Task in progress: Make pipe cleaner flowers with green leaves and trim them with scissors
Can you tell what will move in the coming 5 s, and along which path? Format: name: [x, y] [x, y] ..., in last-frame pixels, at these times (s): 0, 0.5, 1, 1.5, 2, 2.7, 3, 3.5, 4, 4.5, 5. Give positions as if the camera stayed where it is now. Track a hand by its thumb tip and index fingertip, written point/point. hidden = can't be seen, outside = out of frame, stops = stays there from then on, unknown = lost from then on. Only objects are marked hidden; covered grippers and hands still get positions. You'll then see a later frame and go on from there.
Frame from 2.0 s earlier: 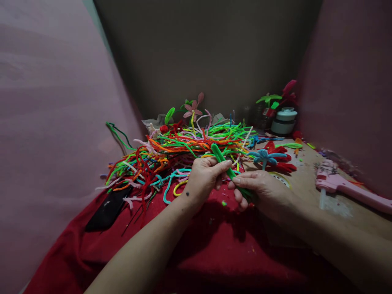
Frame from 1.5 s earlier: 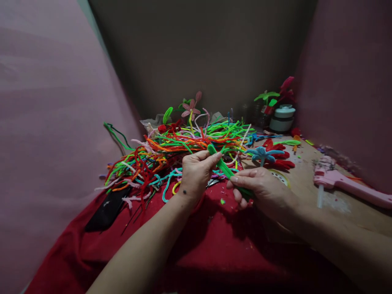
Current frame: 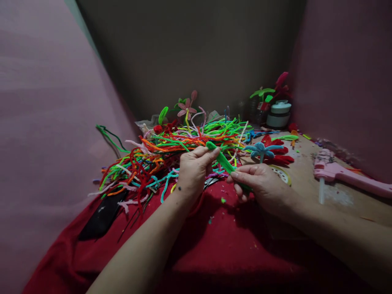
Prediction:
green pipe cleaner leaf: [223, 161] [222, 161] [222, 159] [221, 159] [233, 172] [232, 161] [234, 161] [235, 163] [237, 158] [238, 173] [238, 180]
left hand: [222, 151]/[216, 161] [214, 148]/[214, 150] [238, 166]/[231, 173] [220, 150]/[215, 156] [231, 176]/[234, 177] [224, 168]/[227, 173] [226, 168]/[228, 173] [229, 176]/[231, 183] [229, 166]/[230, 171] [229, 173]/[229, 179] [222, 177]/[227, 180]
right hand: [230, 174]/[231, 185] [230, 175]/[231, 184] [231, 174]/[232, 184] [233, 173]/[231, 182] [237, 183]/[243, 193] [238, 165]/[238, 172] [238, 165]/[238, 176] [238, 168]/[238, 174] [236, 175]/[235, 184] [237, 169]/[240, 175] unknown

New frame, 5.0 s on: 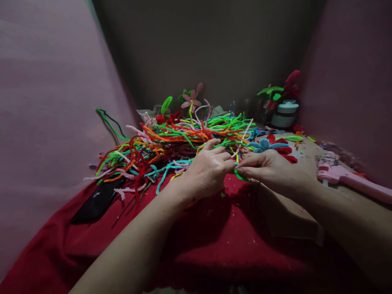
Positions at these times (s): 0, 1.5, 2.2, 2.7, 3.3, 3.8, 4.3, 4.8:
green pipe cleaner leaf: [240, 175] [226, 152] [226, 150] [224, 152] [231, 149] [227, 148] [223, 155] [224, 158]
left hand: [224, 170]/[229, 174] [224, 142]/[219, 148] [224, 149]/[222, 147] [223, 154]/[220, 158] [230, 150]/[227, 155] [235, 152]/[231, 161] [234, 150]/[223, 160] [221, 144]/[214, 154]

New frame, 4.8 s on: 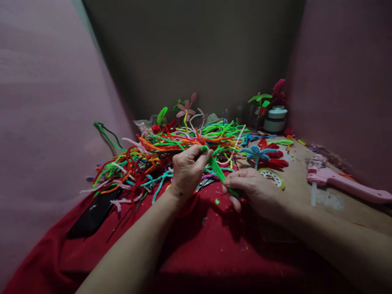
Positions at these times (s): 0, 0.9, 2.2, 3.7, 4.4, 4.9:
green pipe cleaner leaf: [215, 166] [213, 151] [208, 144] [229, 147] [230, 151] [228, 155]
blue pipe cleaner flower: [256, 153] [256, 153] [256, 153] [243, 142] [238, 145] [234, 147]
yellow tape roll: [271, 179] [271, 179] hidden [242, 183] [243, 184] [246, 187]
left hand: [212, 153]/[206, 162] [230, 164]/[223, 169] [225, 159]/[223, 166] [236, 169]/[231, 172] [237, 169]/[234, 177] [242, 177]/[235, 181]
right hand: [225, 183]/[225, 195] [225, 171]/[219, 180] [237, 173]/[239, 189] [239, 166]/[233, 160] [238, 170]/[231, 161] [236, 172]/[230, 166]

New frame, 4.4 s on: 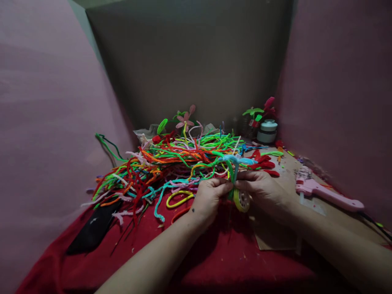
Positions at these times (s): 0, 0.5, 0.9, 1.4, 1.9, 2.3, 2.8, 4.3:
green pipe cleaner leaf: [229, 166] [227, 170] [232, 168] [231, 166] [234, 165] [233, 164] [237, 167] [260, 167]
blue pipe cleaner flower: [235, 160] [232, 162] [240, 163] [242, 166] [244, 164] [245, 164] [247, 163] [251, 155]
yellow tape roll: [241, 199] [244, 201] [249, 199] [247, 201] [245, 204] [248, 201] hidden [252, 194]
left hand: [236, 184]/[233, 190] [240, 191]/[234, 194] [232, 190]/[233, 193] [227, 192]/[233, 193] [225, 193]/[234, 189] [224, 191]/[233, 187] [237, 189]/[237, 199] [239, 185]/[236, 197]
right hand: [236, 184]/[230, 175] [235, 186]/[229, 180] [235, 187]/[227, 178] [233, 184]/[228, 180] [231, 191]/[225, 186] [239, 187]/[234, 192] unknown

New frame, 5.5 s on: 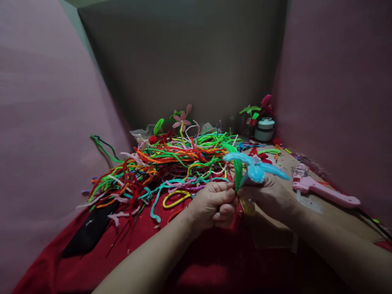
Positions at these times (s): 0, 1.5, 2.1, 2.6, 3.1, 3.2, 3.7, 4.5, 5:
green pipe cleaner leaf: [238, 167] [249, 168] [262, 172] [249, 166] [251, 165] [249, 165] [237, 166] [242, 171] [249, 170]
blue pipe cleaner flower: [255, 167] [252, 159] [254, 158] [252, 155] [270, 169] [264, 166] [251, 164] [248, 159] [252, 157]
yellow tape roll: [247, 204] [247, 197] [247, 201] [246, 198] stops
left hand: [236, 190]/[235, 201] [236, 190]/[238, 193] [238, 191]/[240, 201] [234, 183]/[231, 196] [237, 198]/[239, 211] [238, 194]/[240, 207] [232, 188]/[234, 195] [235, 188]/[234, 196] [237, 189]/[239, 195]
right hand: [237, 191]/[236, 189] [237, 180]/[232, 174] [238, 186]/[233, 185] [234, 187]/[230, 181] [241, 193]/[237, 188] [242, 191]/[239, 186] [234, 184]/[231, 181] [237, 188]/[230, 180] [238, 186]/[234, 181]

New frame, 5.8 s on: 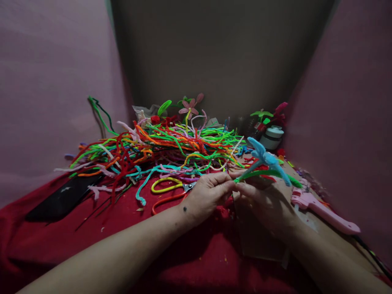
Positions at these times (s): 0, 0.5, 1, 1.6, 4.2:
green pipe cleaner leaf: [266, 173] [268, 171] [266, 179] [262, 167] [246, 151]
blue pipe cleaner flower: [267, 158] [263, 154] [266, 161] [265, 158] [258, 147]
left hand: [238, 182]/[233, 195] [237, 184]/[237, 195] [232, 190]/[232, 181] [236, 185]/[240, 192] [240, 178]/[237, 188]

